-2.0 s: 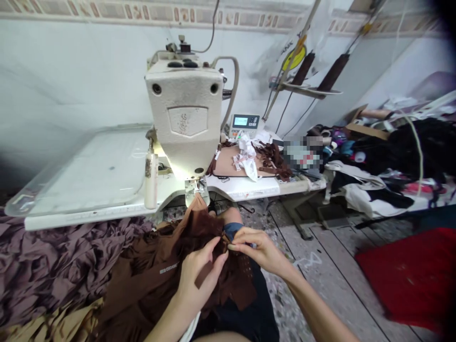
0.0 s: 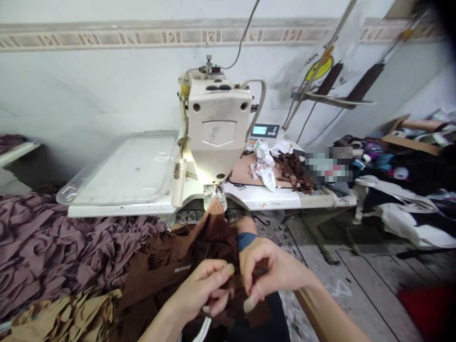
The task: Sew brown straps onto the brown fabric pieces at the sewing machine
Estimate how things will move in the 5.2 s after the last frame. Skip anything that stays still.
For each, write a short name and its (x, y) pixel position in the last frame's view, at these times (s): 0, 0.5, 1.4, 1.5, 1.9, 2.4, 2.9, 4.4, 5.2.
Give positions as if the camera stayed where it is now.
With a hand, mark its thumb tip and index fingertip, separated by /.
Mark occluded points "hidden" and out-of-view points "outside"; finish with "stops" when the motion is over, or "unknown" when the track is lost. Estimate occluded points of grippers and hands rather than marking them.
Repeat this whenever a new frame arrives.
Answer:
brown fabric garment: (196, 266) (208, 269) (212, 265) (214, 265) (217, 272) (219, 271) (217, 269) (211, 269) (215, 269)
brown strap: (237, 283) (223, 219) (220, 212) (221, 214) (226, 221) (224, 216) (226, 222) (219, 201) (228, 181)
left hand: (233, 268)/(229, 290) (215, 224)/(221, 206) (209, 223)/(223, 210) (210, 223)/(223, 210) (213, 222)/(225, 206) (211, 219)/(222, 204) (211, 219)/(222, 203) (210, 220)/(214, 217) (222, 216)/(221, 200)
right hand: (252, 301)/(245, 292) (257, 261)/(255, 269) (218, 198)/(222, 200) (223, 202)/(224, 208) (229, 216)/(227, 229) (227, 213)/(224, 223) (231, 209)/(229, 220) (221, 191)/(222, 193) (219, 181)/(218, 179)

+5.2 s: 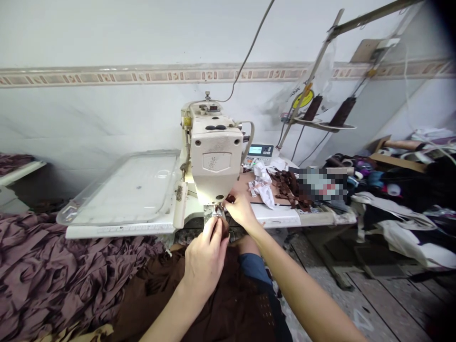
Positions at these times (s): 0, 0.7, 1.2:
brown fabric garment: (217, 294) (204, 297) (205, 305)
brown strap: (228, 200) (237, 222) hidden
left hand: (223, 236)/(222, 219) (176, 269)/(177, 272) (178, 253)/(177, 260)
right hand: (219, 200)/(219, 198) (239, 245)/(240, 248) unknown

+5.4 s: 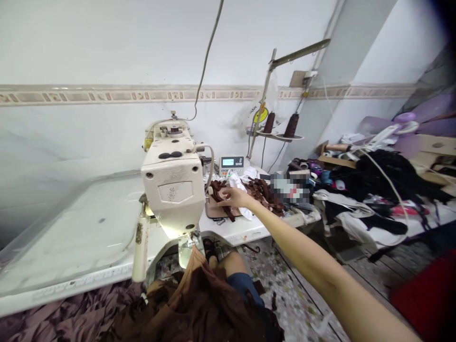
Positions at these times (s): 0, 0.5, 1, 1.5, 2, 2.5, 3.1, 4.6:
brown fabric garment: (199, 304) (199, 304) (199, 304) (199, 304) (199, 304) (199, 304) outside outside
brown strap: (218, 196) (221, 193) (219, 185) (231, 269) (229, 314) (219, 328) (206, 280) (204, 274)
right hand: (224, 202)/(226, 199) (221, 193)/(222, 193) (214, 177)/(216, 177) (230, 276)/(237, 271) (227, 267)/(235, 271) (224, 319)/(233, 324) (209, 324)/(217, 329) (207, 258)/(210, 273)

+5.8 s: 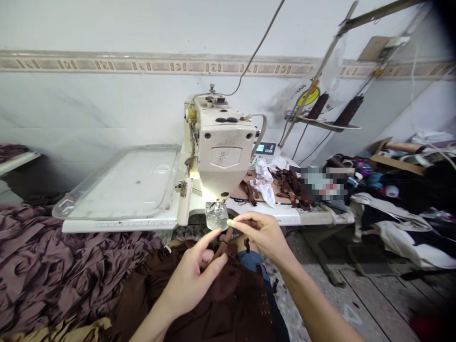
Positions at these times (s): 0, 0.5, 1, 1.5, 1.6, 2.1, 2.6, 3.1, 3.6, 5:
brown fabric garment: (217, 299) (220, 288) (224, 286) (212, 285) (212, 285) (198, 289) (217, 302) (224, 299) (217, 286) (225, 289)
brown strap: (229, 232) (231, 200) (232, 212) (232, 224) (232, 227) (246, 246) (226, 244) (230, 251) (223, 225) (226, 220)
left hand: (224, 255)/(222, 236) (216, 242)/(220, 226) (225, 242)/(223, 222) (190, 251)/(191, 252) (183, 254)/(185, 261) (169, 241)/(174, 234) (216, 278)/(218, 272) (223, 269)/(225, 275) (212, 232)/(213, 234) (231, 238)/(231, 222)
right hand: (231, 222)/(232, 224) (225, 200)/(224, 202) unknown

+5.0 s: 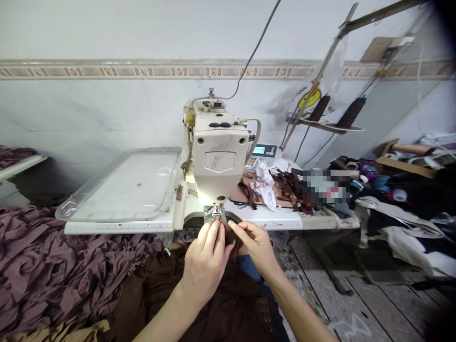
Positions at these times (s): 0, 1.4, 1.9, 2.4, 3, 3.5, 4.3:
brown fabric garment: (221, 294) (230, 295) (216, 307) (206, 304) (216, 305) (209, 315) (217, 308)
left hand: (228, 242)/(228, 225) (201, 278)/(204, 270) (203, 288)/(206, 274) (179, 251)/(180, 250) (237, 293)/(234, 271) (208, 289)/(213, 283) (220, 280)/(218, 273)
right hand: (231, 225)/(233, 235) (281, 261)/(286, 270) (238, 275)/(229, 263) (236, 271)/(241, 278) (236, 270)/(250, 282) (217, 281)/(208, 274) (224, 273)/(227, 274)

